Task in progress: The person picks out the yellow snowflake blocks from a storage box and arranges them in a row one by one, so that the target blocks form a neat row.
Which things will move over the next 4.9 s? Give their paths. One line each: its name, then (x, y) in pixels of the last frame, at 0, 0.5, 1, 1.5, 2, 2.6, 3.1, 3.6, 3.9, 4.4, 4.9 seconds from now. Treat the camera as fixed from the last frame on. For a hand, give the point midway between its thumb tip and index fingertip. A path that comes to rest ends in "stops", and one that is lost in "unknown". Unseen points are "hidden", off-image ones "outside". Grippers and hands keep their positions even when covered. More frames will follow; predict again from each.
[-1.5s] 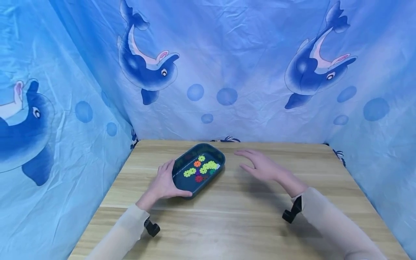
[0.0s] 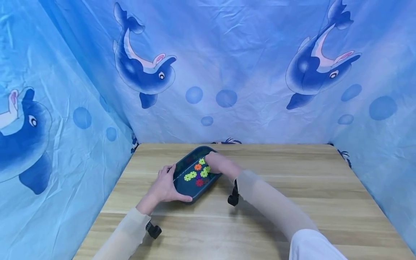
yellow snowflake block: hidden hidden (207, 165) (219, 154) (232, 154) (236, 164) (238, 168) stops
right hand: (204, 168) (204, 170) (202, 168) (212, 156) (228, 156) (232, 167) (233, 171) (232, 169) (228, 155) (207, 153) (207, 169)

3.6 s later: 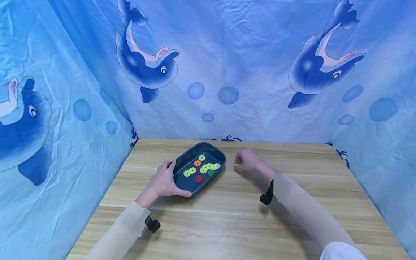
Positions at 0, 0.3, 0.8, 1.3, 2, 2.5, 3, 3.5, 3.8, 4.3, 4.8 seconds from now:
yellow snowflake block: (214, 167) (214, 167) (214, 167) hidden hidden (211, 155) (228, 145) (244, 150) (246, 154) (246, 162) (244, 167)
right hand: (232, 166) (228, 152) (207, 150) (206, 165) (206, 168) (207, 157) (225, 147) (240, 151) (242, 155) (242, 164) (242, 168)

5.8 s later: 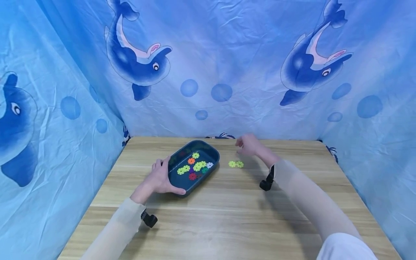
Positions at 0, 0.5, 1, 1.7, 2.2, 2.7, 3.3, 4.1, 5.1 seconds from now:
yellow snowflake block: (200, 165) (200, 165) (199, 163) (197, 161) (198, 158) (218, 140) (238, 141) (248, 153) (247, 163)
right hand: (234, 149) (211, 150) (193, 163) (193, 167) (192, 160) (212, 141) (234, 143) (244, 155) (244, 166)

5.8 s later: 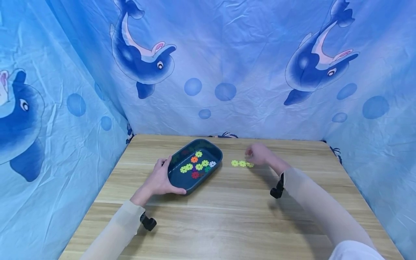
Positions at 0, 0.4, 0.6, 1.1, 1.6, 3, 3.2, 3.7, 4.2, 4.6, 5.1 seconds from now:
yellow snowflake block: (205, 163) (205, 163) (205, 163) (205, 163) (205, 163) (201, 162) (202, 156) (218, 145) (234, 143) (248, 147) (256, 155)
right hand: (243, 159) (234, 149) (228, 147) (213, 146) (200, 153) (196, 164) (197, 159) (212, 147) (228, 145) (243, 149) (252, 157)

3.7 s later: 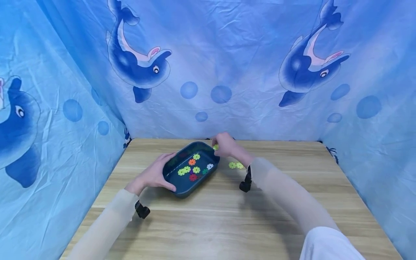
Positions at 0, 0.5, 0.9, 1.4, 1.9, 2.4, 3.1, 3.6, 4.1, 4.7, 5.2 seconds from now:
yellow snowflake block: (216, 147) (231, 145) (245, 148) (254, 156) (255, 163) stops
right hand: (210, 149) (225, 147) (240, 151) (249, 158) (252, 167) (252, 168) (247, 162) (226, 151) (202, 153) (190, 167) (191, 171)

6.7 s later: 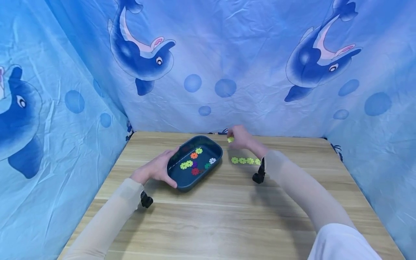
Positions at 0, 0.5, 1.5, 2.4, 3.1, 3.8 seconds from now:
yellow snowflake block: (231, 139) (248, 142) (263, 153) (266, 161) (267, 162) hidden
right hand: (226, 142) (243, 144) (260, 157) (263, 163) (255, 155) (224, 138)

